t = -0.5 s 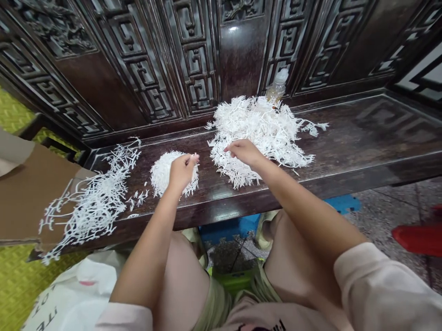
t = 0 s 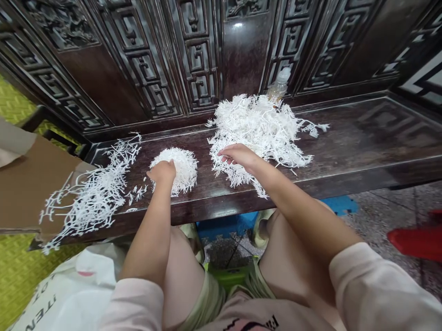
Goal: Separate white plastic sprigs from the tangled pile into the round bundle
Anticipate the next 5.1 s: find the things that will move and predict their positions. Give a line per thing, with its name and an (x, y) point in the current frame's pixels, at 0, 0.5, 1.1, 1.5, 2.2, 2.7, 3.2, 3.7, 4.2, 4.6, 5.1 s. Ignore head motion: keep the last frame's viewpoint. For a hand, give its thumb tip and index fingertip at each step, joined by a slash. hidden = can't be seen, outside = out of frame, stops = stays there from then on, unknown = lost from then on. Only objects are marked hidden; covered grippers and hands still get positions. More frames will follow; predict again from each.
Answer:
left hand: (173, 161)/(170, 167) (212, 169)/(208, 162) (220, 159)/(219, 161) (213, 157)/(217, 168) (221, 167)/(219, 181) (172, 165)/(171, 163) (222, 164)/(212, 168) (221, 169)/(218, 178) (223, 167)/(221, 177) (207, 164)/(206, 173) (174, 159)/(168, 158)
right hand: (221, 153)/(218, 157) (223, 148)/(220, 151) (221, 152)/(218, 153) (223, 149)/(221, 150) (235, 149)/(230, 146) (221, 152)/(218, 151) (218, 151)/(216, 156) (221, 149)/(221, 155) (223, 147)/(221, 150) (232, 142)/(233, 149) (217, 151)/(218, 159)

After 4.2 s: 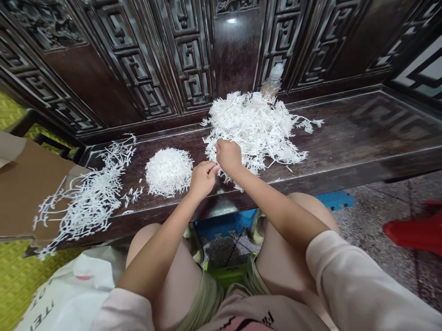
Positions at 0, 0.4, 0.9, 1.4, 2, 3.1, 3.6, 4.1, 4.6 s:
bunch of white plastic sprigs: (228, 173) (232, 166) (229, 175) (230, 173) (232, 163) (228, 174) (213, 179) (219, 196) (204, 180)
left hand: (216, 166)/(215, 176) (200, 163)/(200, 172) (168, 159)/(162, 158) (219, 169)/(212, 174) (228, 176)/(226, 186) (177, 157)/(178, 154) (217, 177)/(219, 170) (224, 178)/(224, 185) (211, 164)/(214, 168)
right hand: (216, 146)/(215, 149) (226, 141)/(227, 147) (211, 150)/(212, 159) (214, 142)/(215, 152) (228, 137)/(228, 143) (211, 157)/(210, 162) (206, 161)/(199, 165) (224, 141)/(223, 147) (221, 150)/(226, 156)

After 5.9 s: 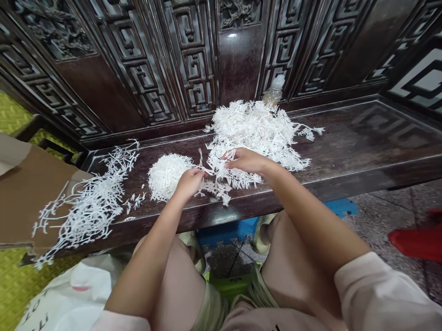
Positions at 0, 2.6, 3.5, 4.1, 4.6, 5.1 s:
bunch of white plastic sprigs: (217, 180) (240, 166) (229, 180) (230, 180) (228, 181) (233, 188)
left hand: (204, 170)/(206, 176) (147, 169)/(155, 175) (167, 159)/(165, 159) (210, 171)/(209, 177) (207, 167)/(204, 177) (211, 163)/(205, 174)
right hand: (225, 166)/(222, 163) (244, 147)/(252, 156) (216, 170)/(211, 171) (214, 168)/(214, 176) (210, 171)/(212, 174) (212, 166)/(212, 172)

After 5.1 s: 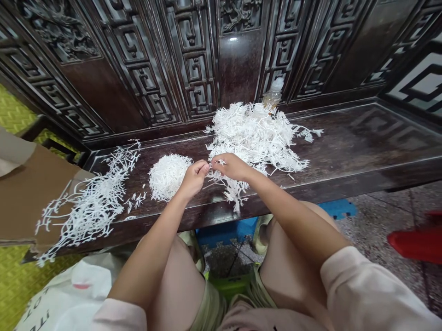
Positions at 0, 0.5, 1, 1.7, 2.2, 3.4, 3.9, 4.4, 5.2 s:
bunch of white plastic sprigs: (232, 188) (234, 180) (233, 185) (229, 179) (230, 179) (234, 183) (232, 176) (234, 173) (228, 185)
left hand: (211, 163)/(205, 174) (170, 164)/(173, 171) (191, 163)/(191, 168) (215, 170)/(206, 180) (210, 167)/(203, 176) (186, 160)/(186, 164) (214, 167)/(208, 178) (221, 166)/(214, 181) (204, 160)/(202, 161)
right hand: (212, 166)/(212, 172) (216, 165)/(217, 168) (216, 170)/(214, 170) (217, 170)/(215, 171) (210, 168)/(217, 173) (213, 169)/(214, 173) (216, 162)/(217, 166) (224, 153)/(227, 156) (216, 147)/(213, 166)

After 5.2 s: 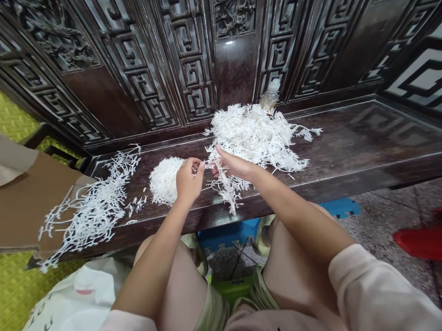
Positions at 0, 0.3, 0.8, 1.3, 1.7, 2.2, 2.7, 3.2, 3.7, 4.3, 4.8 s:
bunch of white plastic sprigs: (227, 187) (222, 191) (219, 192) (216, 195) (222, 194) (226, 194) (228, 186) (227, 185) (229, 186) (238, 171) (233, 179)
left hand: (202, 163)/(202, 164) (207, 166)/(206, 168) (206, 169)/(205, 162) (205, 166)/(201, 163) (204, 166)/(203, 179) (196, 161)/(197, 170) (166, 174)/(166, 179) (191, 163)/(196, 173) (200, 167)/(201, 176) (167, 174)/(168, 178) (185, 164)/(182, 165)
right hand: (215, 150)/(212, 169) (210, 167)/(209, 172) (209, 168)/(212, 170) (207, 171)/(212, 176) (206, 170)/(209, 175) (204, 167)/(210, 175) (216, 174)/(217, 182) (210, 171)/(213, 174) (210, 170)/(214, 176) (239, 152)/(238, 155) (215, 167)/(216, 172)

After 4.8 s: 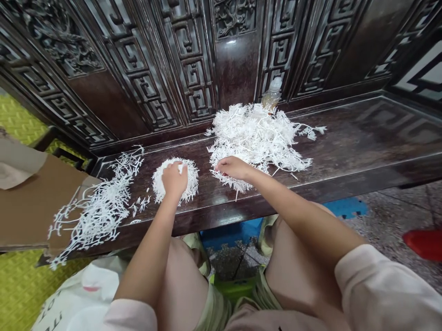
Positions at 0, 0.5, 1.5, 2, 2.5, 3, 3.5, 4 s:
bunch of white plastic sprigs: (233, 179) (232, 181) (227, 182) (229, 183) (233, 190) (238, 177) (228, 189) (231, 189)
left hand: (186, 166)/(183, 166) (212, 171)/(213, 182) (212, 173)/(215, 180) (211, 172)/(213, 178) (211, 171)/(211, 179) (200, 168)/(200, 181) (172, 174)/(167, 171) (213, 172)/(209, 186)
right hand: (215, 168)/(216, 173) (213, 169)/(217, 173) (215, 171)/(211, 168) (213, 168)/(216, 172) (211, 167)/(216, 172) (224, 154)/(226, 158) (211, 168)/(213, 173) (214, 161)/(221, 169)

